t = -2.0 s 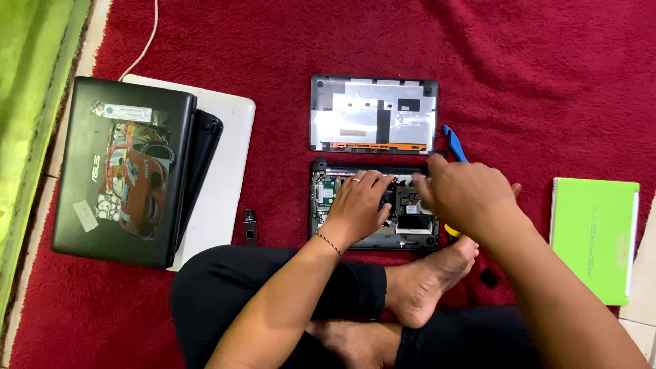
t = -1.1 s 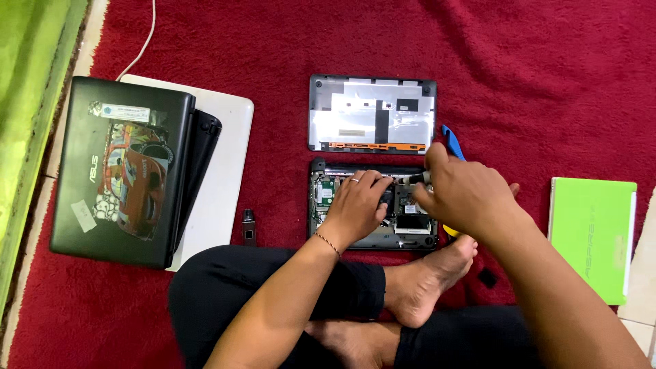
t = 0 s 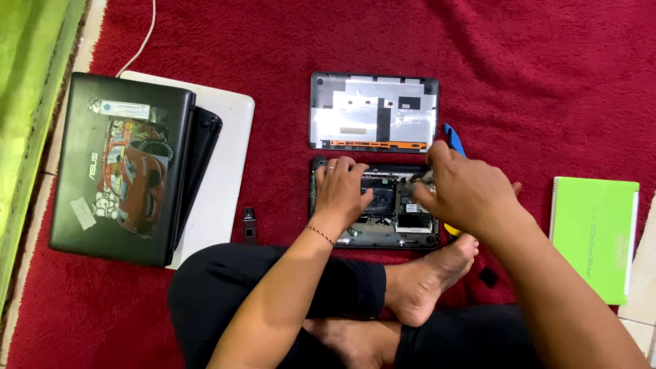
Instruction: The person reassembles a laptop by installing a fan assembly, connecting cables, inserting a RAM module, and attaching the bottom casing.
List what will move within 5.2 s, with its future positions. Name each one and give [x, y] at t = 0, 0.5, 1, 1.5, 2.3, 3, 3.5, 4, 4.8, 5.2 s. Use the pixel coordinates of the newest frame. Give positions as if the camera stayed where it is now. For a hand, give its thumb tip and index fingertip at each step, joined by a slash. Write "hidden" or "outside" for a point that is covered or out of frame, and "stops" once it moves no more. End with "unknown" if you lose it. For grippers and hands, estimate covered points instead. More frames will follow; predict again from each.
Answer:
black and silver screwdriver: [425, 179] [424, 179] hidden hidden [426, 180] [449, 184] [467, 231] [453, 224] [386, 207] [376, 199]
left hand: [368, 193]/[365, 170] [368, 195]/[372, 175] [368, 195]/[374, 175] [314, 148]/[316, 138] [313, 144]/[316, 142] [345, 147]/[343, 145] [380, 192]/[382, 191] [376, 196]/[378, 198] [393, 250]/[381, 212] [395, 255]/[381, 218]
right hand: [418, 184]/[437, 166] [417, 183]/[434, 175] [417, 175]/[444, 177] [421, 185]/[442, 179] [418, 189]/[436, 166] [450, 188]/[463, 178] [458, 226]/[479, 221] [458, 225]/[478, 227] [382, 208]/[388, 199] [369, 201]/[376, 194]

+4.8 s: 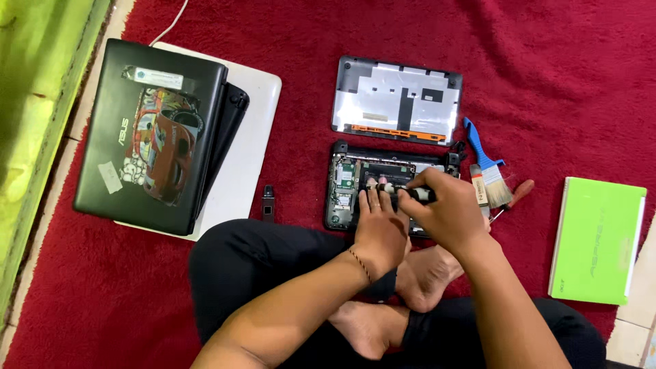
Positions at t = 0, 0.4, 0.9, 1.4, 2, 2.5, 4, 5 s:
black and silver screwdriver: [408, 192] [396, 185] [388, 183] [450, 182] [473, 196] [477, 199] [396, 184] hidden
left hand: [408, 237]/[398, 200] [409, 242]/[397, 206] [411, 219]/[393, 190] [401, 201]/[399, 191] [403, 173]/[411, 169] [403, 177]/[410, 169] [405, 244]/[403, 203] [409, 243]/[402, 205]
right hand: [404, 192]/[410, 184] [390, 186]/[398, 180] [381, 186]/[389, 179] [453, 179]/[465, 172] [480, 196]/[494, 196] [485, 199]/[499, 200] [389, 185]/[395, 180] [357, 180]/[366, 168]

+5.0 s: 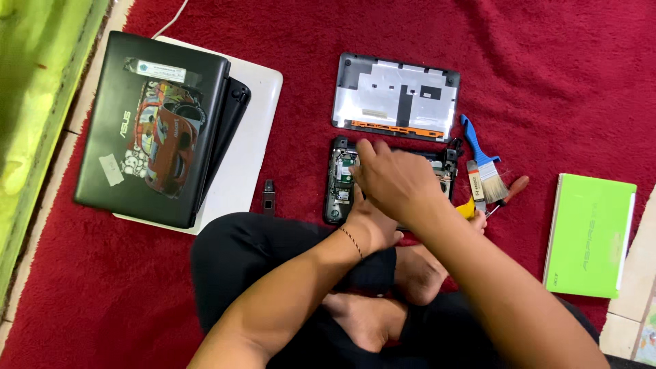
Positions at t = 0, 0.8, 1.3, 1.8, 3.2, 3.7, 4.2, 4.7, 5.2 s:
black and silver screwdriver: hidden hidden hidden hidden [401, 245] [413, 237] stops
left hand: [408, 235]/[401, 198] [367, 166]/[370, 125] [368, 180]/[368, 117] [370, 182]/[372, 121] [336, 194]/[328, 157] [329, 186]/[331, 188] [338, 190]/[330, 194] [335, 190]/[337, 180] [340, 187]/[341, 187]
right hand: [358, 171]/[367, 159] [362, 166]/[377, 149] [372, 162]/[386, 149] [370, 166]/[377, 154] [406, 247]/[411, 238] [361, 220]/[365, 213] [345, 201]/[348, 199] [349, 199]/[353, 195] [353, 191]/[355, 191]

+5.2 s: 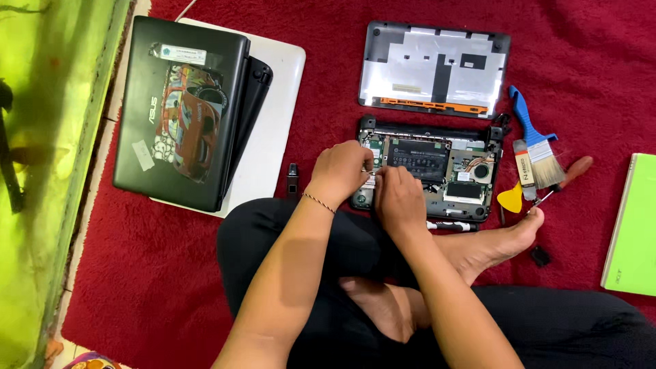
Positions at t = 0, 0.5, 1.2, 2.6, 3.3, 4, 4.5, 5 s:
left hand: [365, 173]/[367, 173] [366, 173]/[366, 176] [367, 172]/[366, 173] [351, 171]/[353, 176] [359, 174]/[362, 173] [355, 169]/[362, 170] [349, 174]/[358, 170] [355, 169]/[357, 171]

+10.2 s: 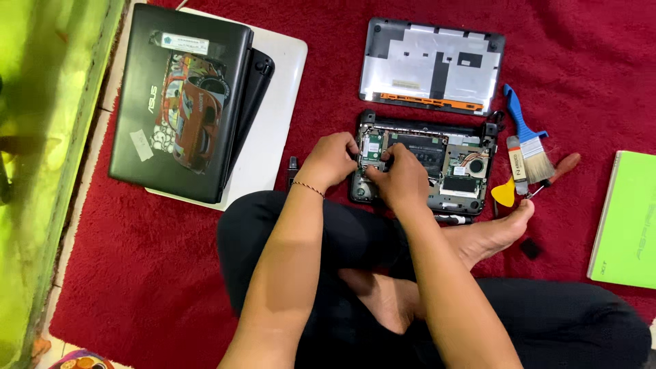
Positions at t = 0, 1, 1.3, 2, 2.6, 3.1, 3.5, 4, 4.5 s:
laptop bottom cover with silver lining and orange strip: [433, 66] [433, 66] [433, 66] [433, 66] [433, 66] [433, 66] [433, 66] [432, 69] [452, 56]
left hand: [353, 165]/[354, 154] [358, 164]/[353, 153] [361, 163]/[352, 151] [362, 167]/[352, 151] [360, 165]/[352, 151] [361, 165]/[351, 147] [371, 137]/[359, 108] [388, 130]/[373, 88] [368, 87]/[359, 61]
right hand: [369, 170]/[385, 163] [365, 172]/[386, 165] [362, 171]/[386, 165] [364, 178]/[385, 166] [357, 167]/[384, 162] [368, 178]/[384, 163] [435, 147]/[443, 132] [479, 99]/[489, 88] [518, 82]/[534, 71]

